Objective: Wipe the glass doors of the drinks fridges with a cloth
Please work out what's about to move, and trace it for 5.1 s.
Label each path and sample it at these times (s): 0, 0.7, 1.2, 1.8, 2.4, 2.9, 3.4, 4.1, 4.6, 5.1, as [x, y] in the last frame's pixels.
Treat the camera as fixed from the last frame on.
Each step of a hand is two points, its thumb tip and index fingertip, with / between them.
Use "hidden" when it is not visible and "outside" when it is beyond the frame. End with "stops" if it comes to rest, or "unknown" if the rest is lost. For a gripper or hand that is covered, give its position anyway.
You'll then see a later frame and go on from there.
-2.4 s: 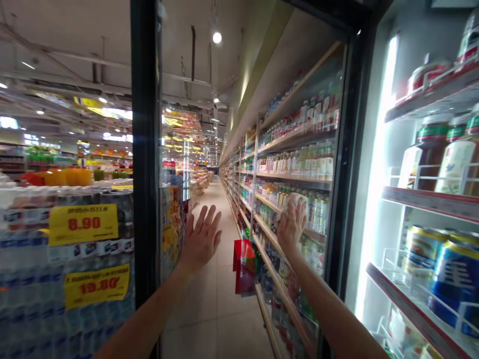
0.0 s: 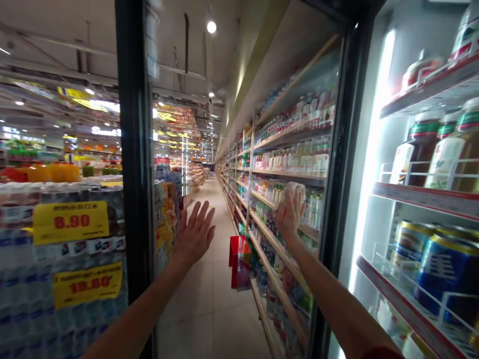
pale patterned cleaning cloth: [294, 196] [304, 194] [258, 213] [290, 189] [251, 205] [321, 191] [276, 172] [227, 178] hidden hidden
left hand: [212, 226]/[216, 209] [210, 228]/[216, 211] [210, 229]/[216, 213] [210, 229]/[217, 212] [210, 229]/[216, 212] [210, 228]/[217, 212] [211, 230]/[217, 213] [251, 200]/[238, 178] unknown
right hand: [284, 209]/[286, 196] [284, 205]/[288, 190] [266, 217]/[261, 204] [271, 204]/[272, 189] [254, 216]/[243, 206] [307, 191]/[312, 179] [267, 186]/[264, 171] [238, 197]/[239, 176] [261, 185]/[263, 167] [261, 189]/[261, 172]

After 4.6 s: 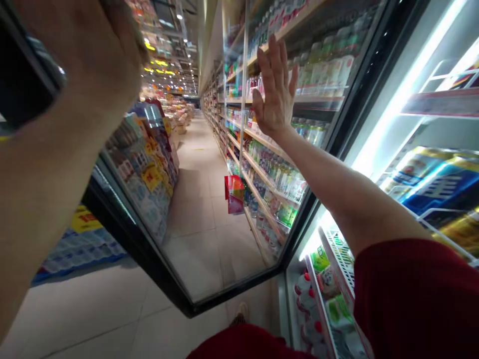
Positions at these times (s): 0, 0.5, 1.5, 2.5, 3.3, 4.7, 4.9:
pale patterned cleaning cloth: hidden hidden [224, 132] [190, 81] [212, 144] [161, 35] [177, 48]
right hand: [254, 91]/[258, 54] [253, 99]/[255, 68] stops

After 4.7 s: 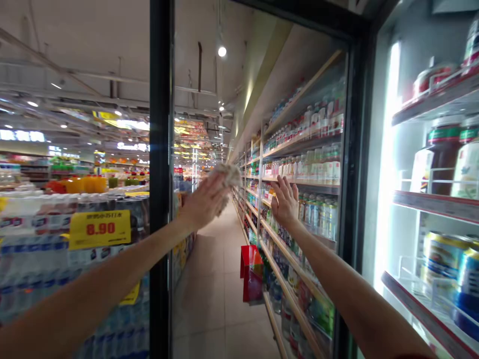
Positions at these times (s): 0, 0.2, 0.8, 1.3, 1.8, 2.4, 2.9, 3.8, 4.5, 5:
pale patterned cleaning cloth: [227, 178] [232, 182] [239, 195] [241, 208] [212, 164] [250, 226] [239, 174] [275, 178] [332, 177] [329, 177]
left hand: [219, 202]/[228, 189] [220, 203]/[233, 193] [225, 209]/[237, 199] [224, 214]/[238, 207] [219, 201]/[227, 187] [229, 235]/[245, 228] [236, 203]/[239, 178] [228, 208]/[230, 188] stops
right hand: [274, 198]/[271, 183] [274, 198]/[271, 183] [274, 198]/[271, 183] [274, 198]/[271, 183] [275, 198]/[271, 183] [276, 198]/[272, 183] [235, 199]/[237, 178] [272, 192]/[271, 176] [312, 181]/[318, 169] [307, 180]/[312, 166]

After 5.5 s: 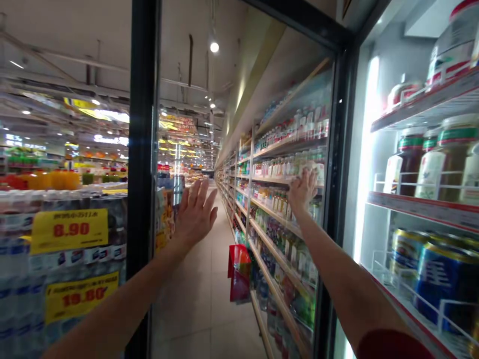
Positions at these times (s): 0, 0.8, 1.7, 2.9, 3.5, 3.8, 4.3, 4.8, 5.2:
pale patterned cleaning cloth: [311, 177] [266, 194] [283, 204] [244, 229] [302, 235] [264, 240] [294, 236] [283, 226] [302, 228]
left hand: [214, 208]/[217, 189] [213, 209]/[216, 189] [215, 225]/[218, 207] [215, 249]/[217, 230] [215, 249]/[217, 230] [214, 249]/[217, 231] stops
right hand: [289, 181]/[293, 168] [262, 210]/[259, 196] [272, 217]/[273, 203] [249, 242]/[244, 229] [281, 244]/[288, 228] [258, 256]/[255, 242] [273, 244]/[278, 228] [266, 241]/[270, 225] [283, 237]/[289, 223]

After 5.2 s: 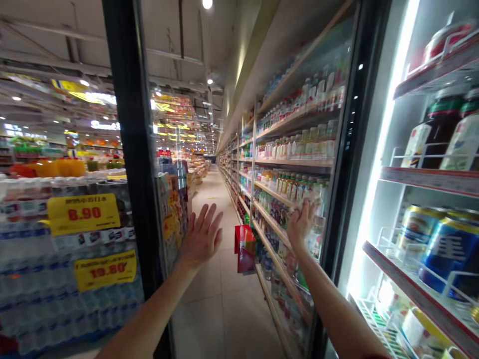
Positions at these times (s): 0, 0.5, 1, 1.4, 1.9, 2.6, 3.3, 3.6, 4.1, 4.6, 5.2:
pale patterned cleaning cloth: [309, 206] [289, 198] [274, 198] [311, 189] [244, 195] [183, 164] [233, 227] [214, 175] [233, 221] [233, 211] [203, 174]
left hand: [218, 229]/[223, 212] [218, 228]/[223, 212] [220, 229]/[223, 213] [220, 228]/[222, 213] [222, 222]/[224, 206] [195, 182]/[194, 160] [227, 233]/[241, 216] [215, 193]/[220, 173] [224, 219]/[237, 210] [227, 222]/[240, 210] [211, 202]/[220, 190]
right hand: [289, 216]/[296, 202] [276, 215]/[279, 200] [270, 216]/[269, 200] [298, 205]/[300, 190] [249, 206]/[243, 192] [260, 204]/[263, 187] stops

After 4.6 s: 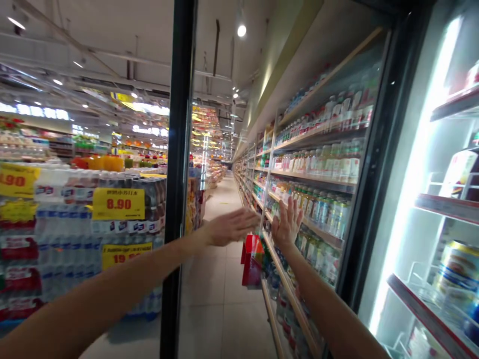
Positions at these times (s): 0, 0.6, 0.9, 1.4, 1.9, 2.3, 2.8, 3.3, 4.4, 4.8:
pale patterned cleaning cloth: [250, 219] [227, 181] [224, 175] [225, 176] [246, 226] [244, 232] [242, 213] [219, 156] [240, 142] [236, 145]
left hand: [243, 229]/[256, 219] [230, 208]/[240, 198] [227, 204]/[239, 195] [229, 203]/[239, 192] [234, 229]/[246, 222] [234, 232]/[242, 227] [232, 224]/[242, 219] [228, 183]/[235, 171] [247, 172]/[254, 161] [245, 176]/[254, 164]

